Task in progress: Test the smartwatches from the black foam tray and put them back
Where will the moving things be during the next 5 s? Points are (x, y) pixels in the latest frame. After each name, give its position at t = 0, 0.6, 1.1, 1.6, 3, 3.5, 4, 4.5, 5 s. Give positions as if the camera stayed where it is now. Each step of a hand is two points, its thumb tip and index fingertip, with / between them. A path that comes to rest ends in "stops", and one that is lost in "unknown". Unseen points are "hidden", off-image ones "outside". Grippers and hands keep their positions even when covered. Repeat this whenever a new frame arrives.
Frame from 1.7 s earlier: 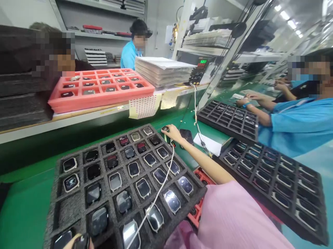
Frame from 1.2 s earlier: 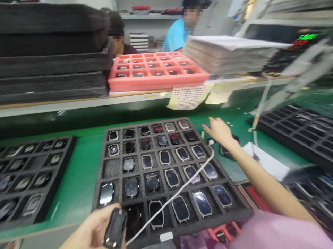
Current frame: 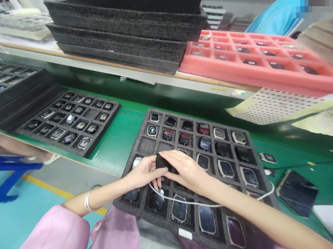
black smartwatch: (162, 163) (162, 167) (162, 167) (162, 168) hidden hidden (166, 153) stops
silver smartwatch: (182, 153) (182, 153) (182, 153) (182, 153) (180, 166) (179, 170) (177, 174) stops
right hand: (163, 171)/(157, 155) (162, 173)/(158, 158) (161, 174)/(159, 159) (160, 175)/(158, 159) (181, 169)/(185, 163) (180, 179)/(174, 167) (181, 185)/(177, 166) (179, 178)/(175, 163) (178, 180)/(176, 164)

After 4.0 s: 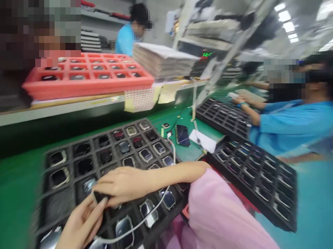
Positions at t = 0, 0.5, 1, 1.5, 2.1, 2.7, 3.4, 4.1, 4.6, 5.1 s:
silver smartwatch: (100, 197) (92, 196) (94, 198) (95, 198) (97, 198) (108, 170) stops
silver smartwatch: (129, 163) (129, 163) (129, 163) (129, 163) (129, 163) (126, 169) (122, 177) (122, 184) stops
right hand: (103, 206)/(94, 191) (99, 202)/(86, 192) (99, 205)/(87, 192) (98, 206)/(86, 194) (100, 206)/(88, 196) (116, 175)/(112, 164) (124, 184)/(114, 176) (122, 192)/(113, 180) stops

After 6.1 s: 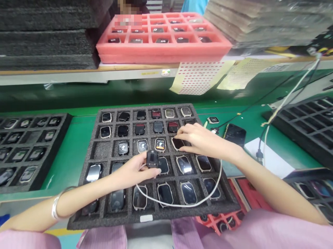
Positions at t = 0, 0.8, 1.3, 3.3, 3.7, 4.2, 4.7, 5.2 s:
black charging dock with white cable: (152, 159) hidden hidden (165, 165) (164, 168) hidden hidden hidden
silver smartwatch: (178, 142) (162, 157) (162, 160) (188, 145) (178, 143) stops
silver smartwatch: (195, 141) (195, 141) (195, 141) hidden hidden (165, 160) (164, 166) (164, 168)
left hand: (161, 171)/(161, 162) (170, 162)/(167, 160) (169, 164)/(168, 160) (178, 181)/(167, 167) (175, 184)/(166, 166) (175, 170)/(169, 164) (172, 170)/(169, 168) (173, 171)/(172, 168)
right hand: (178, 147)/(173, 139) (164, 165)/(159, 152) (163, 168)/(158, 154) (198, 153)/(195, 145) (198, 155)/(199, 147) (168, 170)/(165, 156) (165, 173)/(162, 159) (164, 178)/(162, 161)

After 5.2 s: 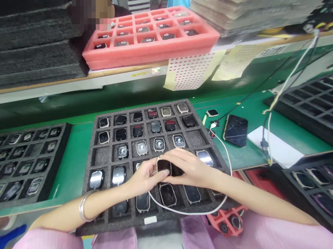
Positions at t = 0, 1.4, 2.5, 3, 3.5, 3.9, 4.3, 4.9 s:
silver smartwatch: (164, 167) (164, 167) (198, 138) stops
silver smartwatch: (204, 158) (204, 158) (206, 160) (166, 164) (164, 168) (165, 169) (166, 170) (186, 165)
left hand: (172, 170)/(171, 167) (170, 171)/(171, 166) (176, 186)/(174, 173) (172, 173)/(169, 167) (171, 174)/(168, 171) (171, 175)/(171, 172) (171, 177)/(172, 172) (176, 188)/(174, 173)
right hand: (164, 178)/(160, 161) (164, 180)/(160, 160) (204, 172)/(201, 155) (168, 171)/(163, 159) (166, 175)/(160, 159) (166, 178)/(161, 161) (166, 179)/(161, 162) (189, 173)/(183, 155)

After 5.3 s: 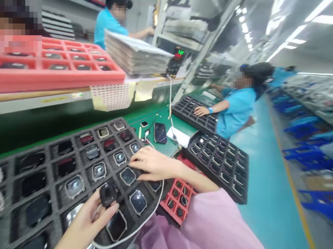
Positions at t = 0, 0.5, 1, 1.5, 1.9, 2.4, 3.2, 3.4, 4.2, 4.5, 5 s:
black charging dock with white cable: (108, 194) (109, 196) hidden hidden hidden hidden (90, 199) (78, 212) hidden hidden hidden
silver smartwatch: (136, 165) (144, 157) stops
silver smartwatch: (128, 176) (118, 185) (108, 185) (106, 190) (107, 192) (108, 194) (125, 171) (127, 172) (124, 170) stops
silver smartwatch: hidden hidden hidden hidden hidden hidden (100, 191) (100, 191) (69, 209) (67, 215) (68, 218)
left hand: (118, 201)/(116, 189) (119, 203)/(118, 187) (113, 190)/(114, 183) (109, 193)/(115, 185) (110, 193)/(114, 187) (111, 195)/(115, 188) (101, 214)/(102, 198) (88, 223)/(92, 208) (80, 210)/(81, 212) (77, 209)/(81, 209) (78, 217)/(84, 213)
right hand: (138, 180)/(131, 167) (119, 198)/(113, 176) (108, 194)/(97, 183) (105, 201)/(94, 188) (106, 203)/(96, 188) (106, 205)/(97, 190) (123, 182)/(116, 169) (122, 182)/(115, 168) (73, 220)/(57, 209) (72, 228)/(59, 210) (72, 232)/(60, 211)

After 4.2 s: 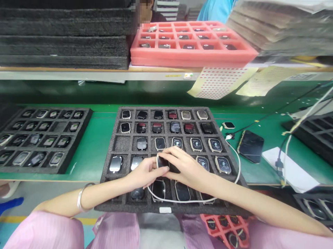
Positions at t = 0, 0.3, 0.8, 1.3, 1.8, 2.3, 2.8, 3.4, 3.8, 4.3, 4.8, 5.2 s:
black charging dock with white cable: hidden hidden hidden hidden hidden (148, 165) (145, 166) hidden hidden hidden (142, 169) (124, 174)
silver smartwatch: (162, 163) (162, 165) (162, 168) (163, 168) (163, 168) (180, 164) (177, 162) (173, 160) (170, 159) stops
black smartwatch: (160, 163) (160, 163) (160, 163) (160, 163) (160, 163) (160, 163) (159, 162) (144, 165) (144, 167) (145, 169) (157, 162) hidden
left hand: (170, 168)/(165, 170) (171, 167)/(168, 168) (166, 172)/(166, 172) (166, 173)/(167, 171) (166, 174)/(165, 173) (154, 176)/(154, 172) (152, 180)/(150, 172) (151, 169)/(151, 166) (150, 171)/(149, 171) (151, 171)/(149, 171) (148, 184)/(149, 173) (129, 184)/(131, 178)
right hand: (162, 171)/(157, 157) (160, 175)/(157, 158) (161, 178)/(158, 159) (161, 180)/(157, 160) (161, 179)/(158, 161) (181, 170)/(176, 155) (160, 168)/(156, 155) (149, 172)/(142, 160) (149, 173)/(141, 163) (146, 179)/(142, 162) (156, 173)/(152, 157) (139, 169)/(139, 159)

